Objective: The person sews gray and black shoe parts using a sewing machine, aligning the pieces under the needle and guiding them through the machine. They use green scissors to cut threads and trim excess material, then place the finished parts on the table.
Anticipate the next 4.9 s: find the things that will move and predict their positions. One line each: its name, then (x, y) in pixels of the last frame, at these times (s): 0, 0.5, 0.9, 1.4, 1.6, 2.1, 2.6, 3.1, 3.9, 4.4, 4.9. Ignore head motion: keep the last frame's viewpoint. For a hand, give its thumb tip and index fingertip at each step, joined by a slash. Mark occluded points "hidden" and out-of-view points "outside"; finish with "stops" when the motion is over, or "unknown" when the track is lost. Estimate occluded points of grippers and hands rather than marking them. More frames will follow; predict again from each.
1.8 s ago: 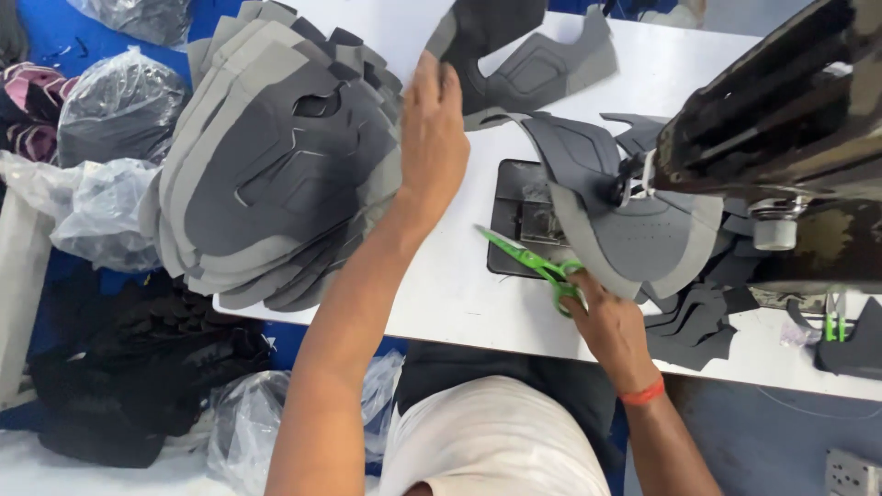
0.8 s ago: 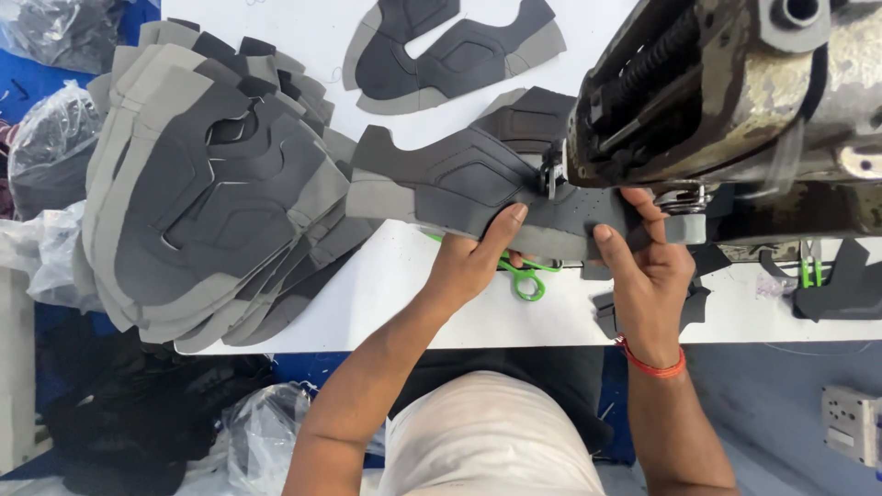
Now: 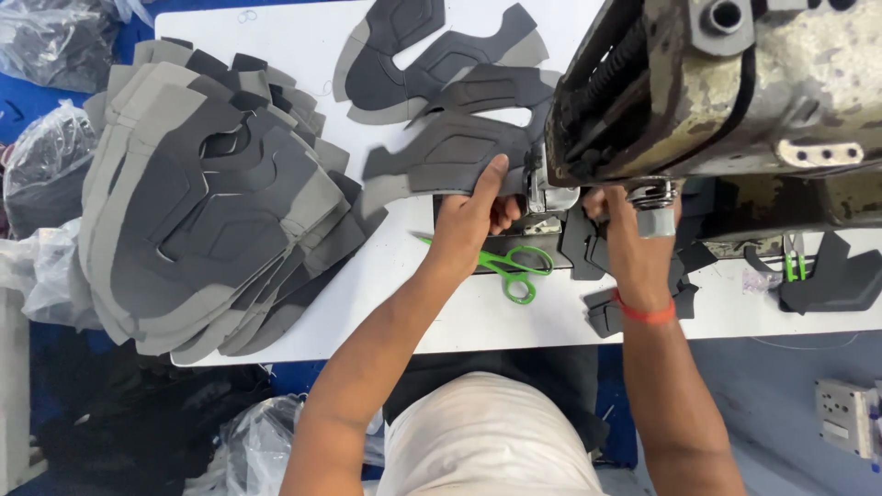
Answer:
gray and black shoe upper: (462, 154) (508, 163) stops
gray and black shoe upper: (193, 214) (193, 214) (193, 214) (193, 214) (193, 214) (193, 214) (193, 214) (193, 214) (193, 214) (202, 208) (234, 282)
black fabric strip: hidden hidden hidden hidden hidden hidden (683, 268) (684, 264) (492, 257) (496, 266) (426, 348)
left hand: (499, 165)/(512, 200) (504, 335)/(501, 330) (509, 316)/(505, 312) (509, 315)/(504, 315) (511, 313)/(504, 312) (513, 313)/(508, 309) (514, 310)/(508, 305) (516, 311)/(509, 310) (309, 252)/(307, 244) (201, 224)/(117, 191) (219, 325)/(181, 285)
right hand: (601, 187)/(602, 180) (600, 311)/(605, 303) (555, 227)/(570, 228) (621, 159)/(618, 167) (623, 198)/(621, 198) (632, 269)/(631, 264) (665, 271)/(696, 254) (723, 287)/(732, 281) (520, 307)/(510, 289) (525, 301)/(519, 289) (464, 387)/(450, 358)

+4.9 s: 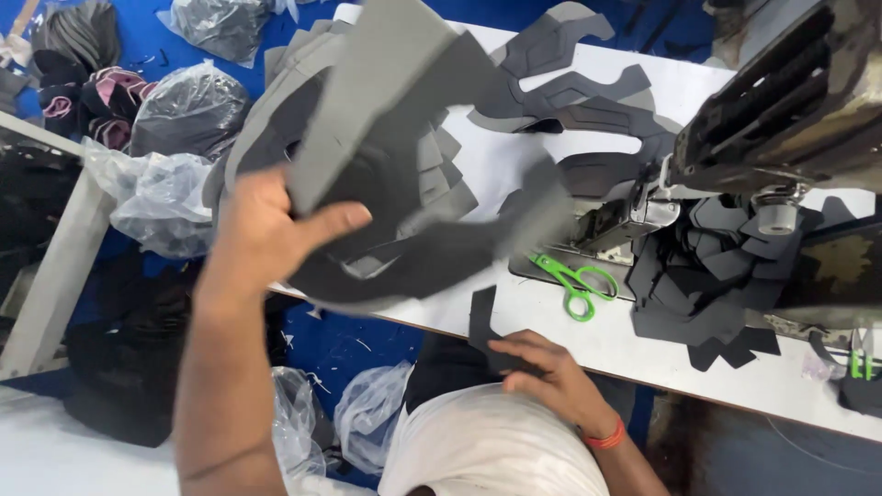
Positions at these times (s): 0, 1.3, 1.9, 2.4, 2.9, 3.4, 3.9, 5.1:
gray and black shoe upper: (386, 186) (658, 316) (655, 316) (610, 314) (609, 313) (609, 315) (635, 334) (642, 331)
black fabric strip: (485, 328) (624, 314) (620, 313) (560, 310) (559, 313) (559, 316) (561, 301) (568, 295)
left hand: (369, 210)/(347, 176) (621, 317)/(623, 307) (618, 340)/(614, 318) (569, 330)/(566, 311) (569, 335)/(567, 315) (585, 359)/(585, 348) (597, 342)/(592, 331) (605, 335)/(598, 324)
right hand: (513, 372)/(503, 345) (623, 365)/(638, 336) (619, 366)/(633, 336) (617, 365)/(608, 330) (599, 365)/(604, 335) (604, 373)/(613, 341) (661, 367)/(680, 344) (668, 360)/(685, 340)

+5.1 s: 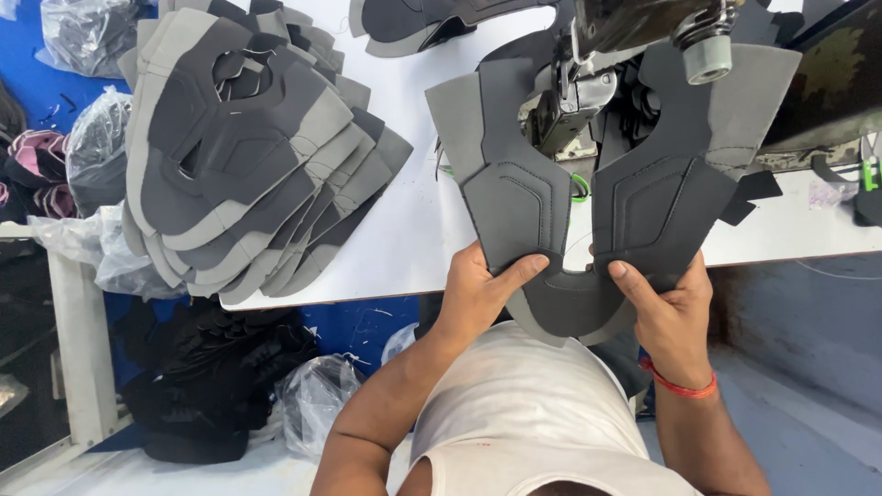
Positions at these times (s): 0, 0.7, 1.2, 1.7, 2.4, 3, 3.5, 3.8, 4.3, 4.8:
gray and black shoe upper: (586, 237) (584, 234) (555, 235) (567, 237) (569, 235) (565, 227) (580, 230) (569, 212) (565, 192) (562, 161)
black fabric strip: (493, 227) (498, 237) (512, 255) (525, 258) (535, 243) (533, 241) (540, 258) (534, 243) (533, 215) (531, 173)
left hand: (541, 259)/(536, 246) (546, 269)/(541, 257) (551, 287)/(554, 270) (558, 295)/(555, 274) (549, 258)/(534, 234) (528, 205)/(493, 219) (533, 208)/(526, 218) (530, 195)/(500, 213) (527, 164)/(525, 168) (526, 114)/(516, 128)
right hand: (615, 264)/(629, 235) (637, 257)/(684, 211) (585, 287)/(589, 240) (587, 293)/(597, 258) (590, 288)/(604, 249) (588, 287)/(610, 241) (603, 306)/(626, 262) (599, 291)/(619, 245) (599, 259)/(617, 212) (598, 209)/(618, 156)

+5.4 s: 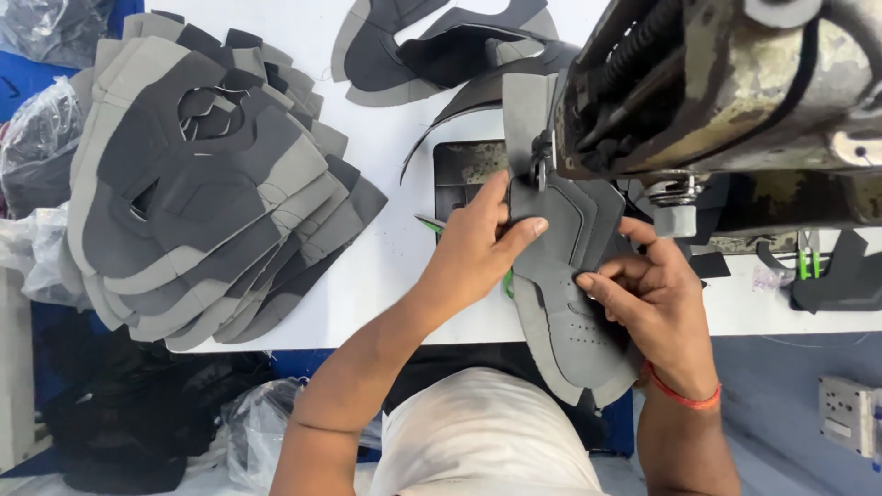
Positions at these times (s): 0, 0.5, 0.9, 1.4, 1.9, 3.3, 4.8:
gray and black shoe upper: (568, 241) (572, 231) (579, 227) (572, 239) (569, 219) (518, 229) (522, 211)
black fabric strip: (535, 245) (538, 228) (539, 207) (534, 221) (536, 204) hidden hidden
left hand: (540, 222)/(508, 180) (544, 201)/(523, 177) (547, 211)/(519, 170) (528, 248)/(510, 185) (524, 223)/(507, 166) (525, 219)/(523, 154) (525, 181)/(538, 111)
right hand: (589, 280)/(614, 226) (591, 257)/(615, 202) (595, 252)/(615, 194) (588, 261)/(607, 218) (585, 239)/(594, 243) (565, 216)/(566, 181) (577, 296)/(507, 354)

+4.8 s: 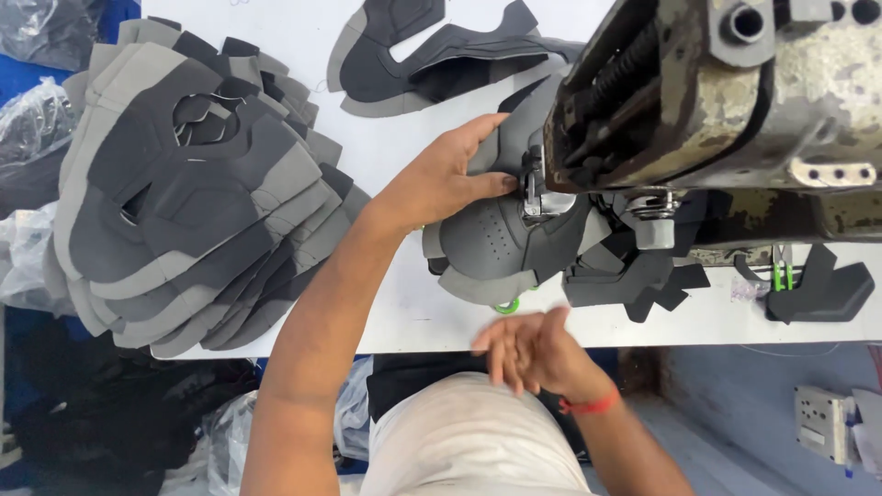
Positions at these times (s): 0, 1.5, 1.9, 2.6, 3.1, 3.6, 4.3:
green scissors: (507, 304) (507, 304) (507, 304) (507, 304) (507, 304) (471, 270) (451, 354)
gray and black shoe upper: (475, 58) (475, 58) (475, 58) (475, 58) (475, 58) (385, 45) (321, 113)
gray and black shoe upper: (513, 220) (535, 228) (533, 222) (525, 222) (528, 220) (544, 217) (544, 217)
left hand: (515, 192)/(528, 126) (513, 190)/(510, 152) (516, 212)/(494, 167) (518, 218)/(477, 181) (514, 214)/(474, 174) (404, 78)/(362, 7) (282, 191)/(215, 140)
right hand: (564, 302)/(497, 359) (588, 247)/(588, 223) (573, 261)/(622, 209) (588, 222)/(606, 206) (595, 233)/(613, 212) (502, 306)/(509, 276) (526, 402)/(483, 388)

